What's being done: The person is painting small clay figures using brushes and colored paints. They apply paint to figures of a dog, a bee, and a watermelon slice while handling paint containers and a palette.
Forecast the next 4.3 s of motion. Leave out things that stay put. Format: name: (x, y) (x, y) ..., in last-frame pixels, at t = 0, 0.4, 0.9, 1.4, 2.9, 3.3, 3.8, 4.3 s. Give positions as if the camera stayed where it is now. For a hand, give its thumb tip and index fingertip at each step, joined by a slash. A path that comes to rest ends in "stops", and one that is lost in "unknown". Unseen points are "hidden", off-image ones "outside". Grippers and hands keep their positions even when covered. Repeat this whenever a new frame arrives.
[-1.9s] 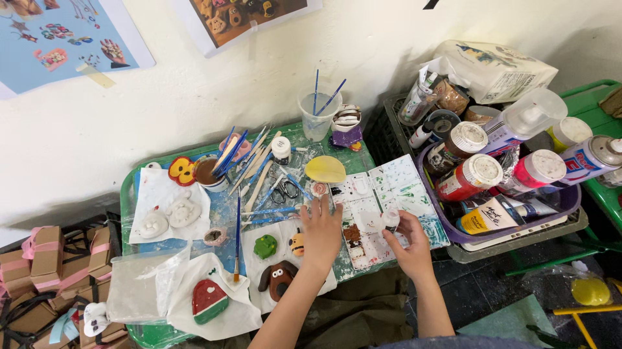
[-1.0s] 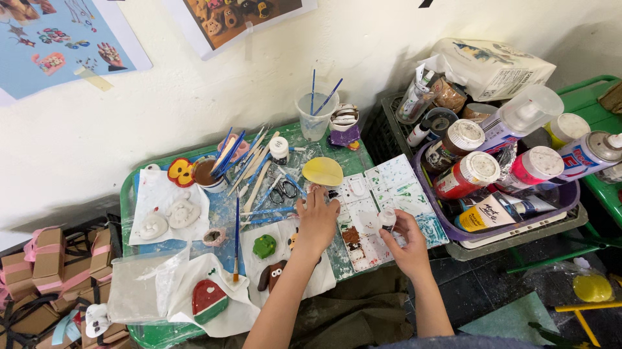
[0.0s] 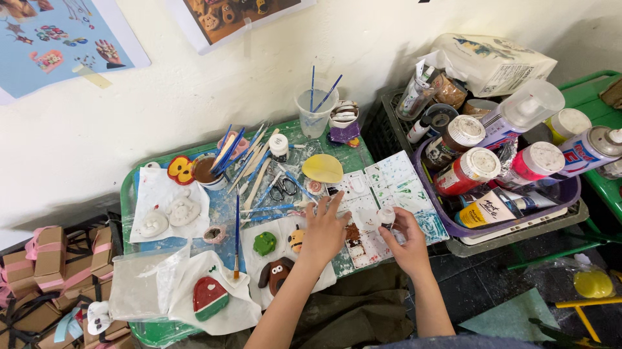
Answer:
left hand: (341, 230)/(346, 216) (332, 224)/(339, 220) (332, 219)/(334, 218) (338, 222)/(336, 219) (335, 227)/(338, 221) (338, 225)/(341, 218) (333, 217)/(333, 213) (351, 257)/(339, 251)

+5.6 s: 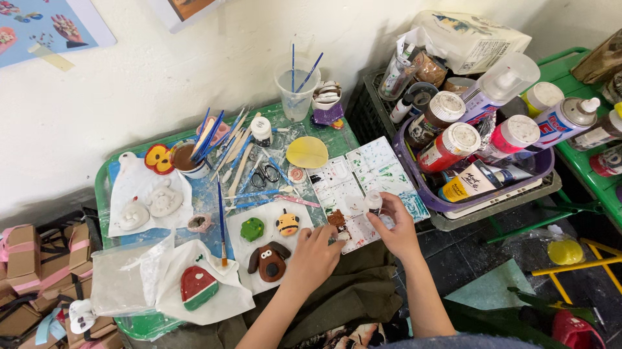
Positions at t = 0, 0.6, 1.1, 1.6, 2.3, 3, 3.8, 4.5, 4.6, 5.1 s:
left hand: (336, 253)/(342, 243) (336, 256)/(339, 250) (345, 256)/(343, 246) (345, 256)/(344, 246) (346, 258)/(343, 252) (337, 259)/(343, 249) (337, 254)/(334, 251) (333, 262)/(330, 259) (336, 270)/(328, 268) (340, 254)/(336, 244)

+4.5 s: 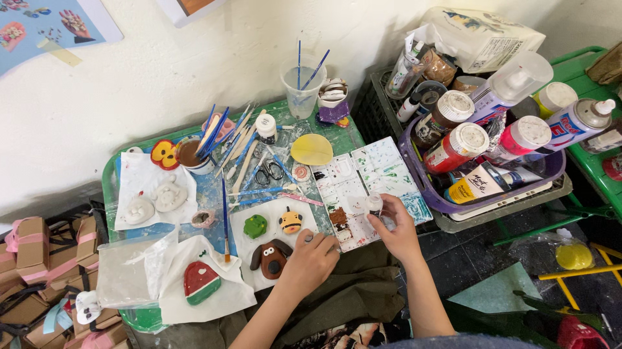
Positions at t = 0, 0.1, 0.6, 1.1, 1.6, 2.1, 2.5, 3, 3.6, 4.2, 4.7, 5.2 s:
small clear flip-lid pot: (374, 206) (375, 204) (373, 205) (373, 206) (370, 207) (337, 199) (311, 186) (312, 184) (310, 184) (307, 179) stops
pink tweezers: (302, 199) (302, 199) (302, 199) (302, 199) (302, 199) (302, 199) (302, 199) (302, 199) (269, 199) (345, 237) (360, 238) (358, 236)
left hand: (335, 262)/(332, 258) (338, 270)/(330, 267) (342, 254)/(338, 243) (328, 235)/(329, 227) (341, 241)/(331, 235) (302, 218)/(297, 215) (249, 235)/(243, 234) (279, 205)/(278, 192) (261, 204)/(260, 200) (335, 247)/(330, 238) (338, 250)/(328, 229) (340, 250)/(332, 232)
right hand: (369, 217)/(378, 196) (369, 216)/(378, 196) (368, 218)/(376, 198) (368, 218)/(376, 198) (366, 220)/(374, 199) (332, 212)/(339, 189) (307, 200)/(313, 178) (309, 197)/(314, 175) (310, 196)/(312, 172) (353, 242)/(347, 236) (362, 243)/(364, 234) (360, 240)/(362, 233)

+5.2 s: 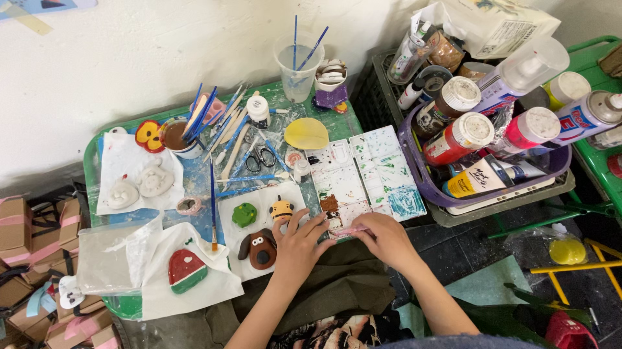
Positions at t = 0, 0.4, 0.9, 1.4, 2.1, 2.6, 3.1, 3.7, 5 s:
pink tweezers: (352, 230) (354, 230) (351, 230) (358, 228) (365, 228) (364, 226) (365, 224) (365, 223) (400, 198)
left hand: (333, 243)/(325, 225) (332, 242)/(323, 226) (333, 243)/(325, 225) (331, 240)/(325, 227) (324, 236)/(331, 227) (333, 242)/(331, 229) (319, 243)/(327, 229) (338, 241)/(336, 235) (325, 225)/(316, 226)
right hand: (354, 233)/(356, 227) (356, 234)/(361, 230) (356, 235)/(360, 229) (361, 232)/(364, 228) (365, 231)/(368, 227) (366, 229)/(369, 226) (366, 227)/(368, 224) (365, 227)/(367, 223) (398, 203)/(411, 196)

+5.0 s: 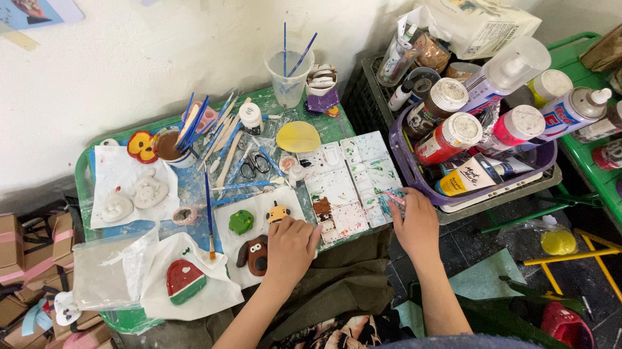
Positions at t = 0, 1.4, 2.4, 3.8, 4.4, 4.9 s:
white paint-stained folding palette: (352, 186) (396, 181) (444, 173) (443, 164) (407, 174) (368, 185)
pink tweezers: (394, 199) hidden (516, 250) (525, 228) (489, 207) (451, 181)
left hand: (320, 229)/(311, 230) (344, 188)/(342, 165) (328, 250)/(303, 216) (358, 233)/(353, 203) (335, 235)/(338, 229) (325, 235)/(326, 220)
right hand: (391, 203)/(404, 196) (450, 235)/(456, 249) (490, 225)/(493, 239) (493, 210)/(498, 223) (469, 199)/(475, 209) (430, 187)/(438, 196)

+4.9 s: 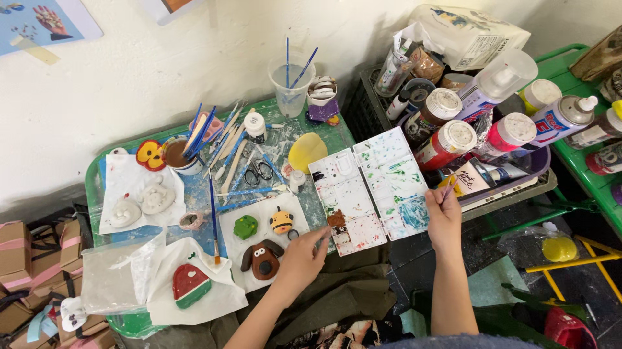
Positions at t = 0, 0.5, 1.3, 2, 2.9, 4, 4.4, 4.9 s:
small clear flip-lid pot: (297, 179) (297, 179) (297, 179) (297, 179) (297, 179) (372, 174) (404, 203) (387, 204)
white paint-stained folding palette: (369, 191) (381, 206) (353, 180) (367, 183) stops
pink tweezers: (449, 187) (460, 188) (407, 175) (445, 204) (321, 226) (323, 227) (323, 227) hidden
left hand: (328, 239)/(329, 225) (345, 257)/(344, 250) (333, 244)/(323, 226) (342, 241)/(332, 223) (264, 249)/(259, 247) (309, 241)/(303, 226) (316, 231)/(310, 212) (337, 244)/(333, 229)
right hand: (428, 193)/(437, 202) (441, 201)/(451, 211) (401, 181)/(409, 178) (426, 201)/(434, 203) (321, 236)/(325, 229) (362, 184)/(370, 169) (395, 212)/(408, 197) (379, 214)/(392, 196)

